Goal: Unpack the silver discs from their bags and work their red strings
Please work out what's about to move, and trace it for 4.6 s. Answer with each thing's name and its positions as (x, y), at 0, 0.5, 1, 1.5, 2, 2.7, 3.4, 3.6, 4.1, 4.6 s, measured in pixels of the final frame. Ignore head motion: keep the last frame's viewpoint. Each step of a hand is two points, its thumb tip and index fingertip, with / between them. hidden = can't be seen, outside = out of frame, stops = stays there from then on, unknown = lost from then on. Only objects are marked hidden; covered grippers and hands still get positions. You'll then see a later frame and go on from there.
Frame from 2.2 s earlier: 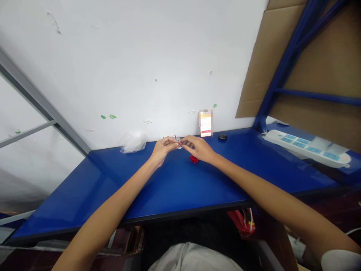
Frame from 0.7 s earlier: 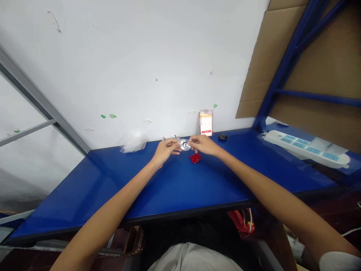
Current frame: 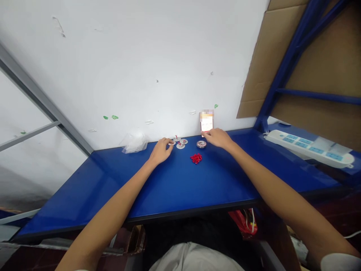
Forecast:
silver disc: (171, 142) (171, 143) (182, 141) (183, 144) (178, 144) (201, 142) (200, 143) hidden hidden hidden
silver disc: hidden hidden (166, 141) (166, 141) hidden hidden hidden hidden (165, 141) (173, 138)
red string: hidden hidden (183, 140) (185, 145) (203, 168) (203, 168) (202, 167) (196, 156) hidden hidden
left hand: (173, 145)/(175, 144) (175, 147)/(176, 143) (182, 143)/(185, 139) (184, 146)/(183, 143) (176, 145)/(176, 144) (179, 144)/(178, 142) (178, 145)/(180, 144) (174, 142)/(177, 141) (167, 147)/(168, 137) (171, 143)/(173, 136)
right hand: (201, 132)/(209, 142) (190, 142)/(200, 150) (185, 145)/(182, 141) (187, 148)/(186, 147) (191, 156)/(191, 151) (202, 140)/(206, 143) (203, 171)/(204, 169) (197, 158)/(197, 158) (195, 149)/(197, 152) (189, 146)/(188, 147)

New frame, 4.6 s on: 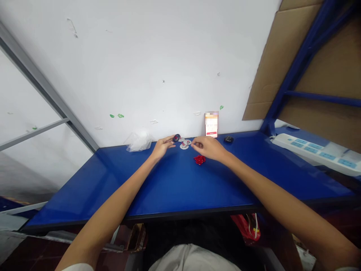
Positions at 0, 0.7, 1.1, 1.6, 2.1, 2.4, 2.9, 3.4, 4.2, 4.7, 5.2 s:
silver disc: (177, 138) (188, 143) (188, 145) (190, 143) (188, 143) (187, 144) (185, 145) (181, 144) (187, 148) (207, 143) (205, 145)
red string: hidden (188, 142) (190, 142) (191, 141) (190, 143) (189, 144) (188, 146) (199, 145) (202, 166) (202, 166) hidden
left hand: (175, 143)/(177, 136) (191, 147)/(190, 142) (189, 146)/(191, 143) (193, 146)/(197, 138) (190, 144)/(195, 138) (188, 141)/(195, 139) (187, 142)/(190, 141) (183, 141)/(186, 144) (191, 147)/(190, 145) (190, 150)/(191, 149) (201, 169)/(206, 166)
right hand: (193, 146)/(192, 148) (191, 146)/(190, 145) (191, 147)/(190, 147) (192, 147)/(192, 146) (189, 148)/(188, 147) (189, 147)/(189, 146) (191, 150)/(190, 147) (204, 147)/(202, 147) (191, 148)/(190, 146) (207, 142)/(209, 141) (208, 139)/(209, 141)

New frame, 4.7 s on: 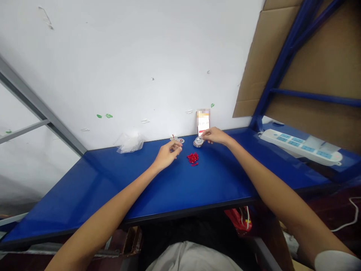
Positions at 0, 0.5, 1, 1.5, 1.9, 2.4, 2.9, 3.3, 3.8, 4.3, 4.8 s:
silver disc: (178, 145) (178, 145) (178, 145) (177, 144) (169, 143) (176, 142) (179, 139) (179, 143) (175, 142) (183, 141) (191, 141)
red string: hidden (178, 144) hidden hidden hidden (177, 142) (181, 140) (183, 146) (191, 153) hidden hidden
left hand: (183, 148)/(183, 148) (194, 168)/(199, 164) (176, 151)/(180, 144) (179, 151)/(181, 145) (173, 144)/(174, 142) (175, 139)/(177, 140) (180, 142)/(180, 138) (178, 143)/(178, 141) (173, 142)/(174, 142) (180, 141)/(181, 140) (174, 146)/(176, 142)
right hand: (199, 140)/(202, 139) (201, 138)/(201, 139) (196, 142)/(200, 143) (191, 142)/(195, 143) (192, 150)/(195, 145) (186, 145)/(188, 137) (182, 143)/(180, 142) (185, 147)/(184, 147) (191, 153)/(190, 152) (188, 140)/(190, 144) (195, 136)/(199, 144)

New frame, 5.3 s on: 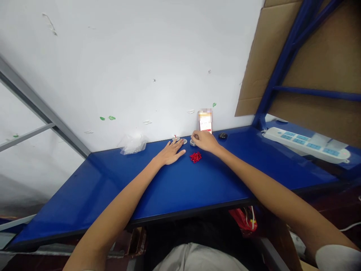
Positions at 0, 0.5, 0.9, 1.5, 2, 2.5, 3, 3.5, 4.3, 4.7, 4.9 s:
silver disc: (183, 141) (182, 149) (181, 147) (182, 140) (180, 144) (180, 144) (181, 145) (188, 140) (194, 141) (194, 141) hidden
red string: hidden hidden hidden (183, 140) (185, 145) (195, 141) (188, 155) (188, 155) (188, 155) hidden hidden
left hand: (185, 151)/(186, 141) (185, 155)/(185, 150) (185, 154)/(185, 146) (183, 142)/(185, 137) (180, 143)/(182, 141) (180, 143)/(180, 143) (180, 143)/(180, 144) (182, 143)/(183, 145) (183, 146)/(185, 145) (182, 140)/(181, 138) (179, 142)/(181, 139)
right hand: (193, 137)/(193, 139) (194, 138)/(193, 140) (191, 140)/(191, 143) (185, 142)/(184, 141) (188, 146)/(188, 145) (196, 141)/(195, 142) (192, 146)/(193, 147) (192, 139)/(193, 142) (197, 136)/(202, 142) (195, 136)/(199, 142) (192, 137)/(196, 144)

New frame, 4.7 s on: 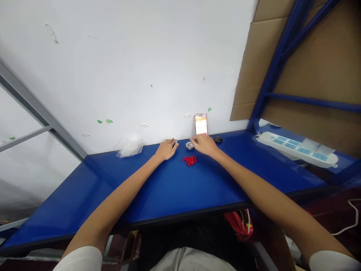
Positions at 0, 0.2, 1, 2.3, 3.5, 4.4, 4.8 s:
silver disc: (174, 142) (173, 142) (174, 147) (178, 151) hidden hidden hidden
stack of silver discs: (190, 146) (190, 146) (190, 146) hidden (190, 145) (190, 146) (181, 148)
red string: (174, 140) (175, 141) (177, 151) hidden hidden hidden hidden
left hand: (179, 144)/(178, 141) (176, 146)/(177, 143) (174, 148)/(177, 147) (179, 149)/(180, 149) (177, 154)/(180, 157) (178, 154)/(181, 156) (178, 149)/(180, 152)
right hand: (191, 140)/(195, 146) (188, 141)/(191, 147) (183, 151)/(182, 151) (183, 152)/(185, 153) (188, 152)/(187, 142) (188, 152)/(189, 148) (179, 155)/(177, 150)

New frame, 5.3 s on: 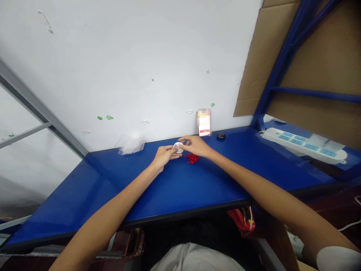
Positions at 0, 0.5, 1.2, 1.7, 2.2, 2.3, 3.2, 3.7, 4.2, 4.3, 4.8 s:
stack of silver discs: (178, 148) (179, 146) (179, 145) (179, 145) (178, 144) (179, 144) (180, 147) (182, 147) (184, 149) (184, 149) (186, 145)
left hand: (181, 147)/(181, 149) (182, 146)/(182, 145) (182, 147)/(182, 144) (180, 150)/(180, 142) (175, 148)/(178, 141) (176, 148)/(179, 141) (181, 148)/(182, 149) (183, 148)/(184, 151) (185, 148)/(185, 151) (184, 148)/(185, 150) (177, 143)/(183, 147)
right hand: (178, 148)/(178, 143) (181, 145)/(182, 144) (183, 146)/(182, 144) (185, 144)/(183, 144) (183, 146)/(180, 143) (184, 145)/(181, 143) (181, 153)/(176, 144) (182, 154)/(182, 151) (184, 155)/(183, 151) (184, 155)/(183, 151) (186, 151)/(186, 148)

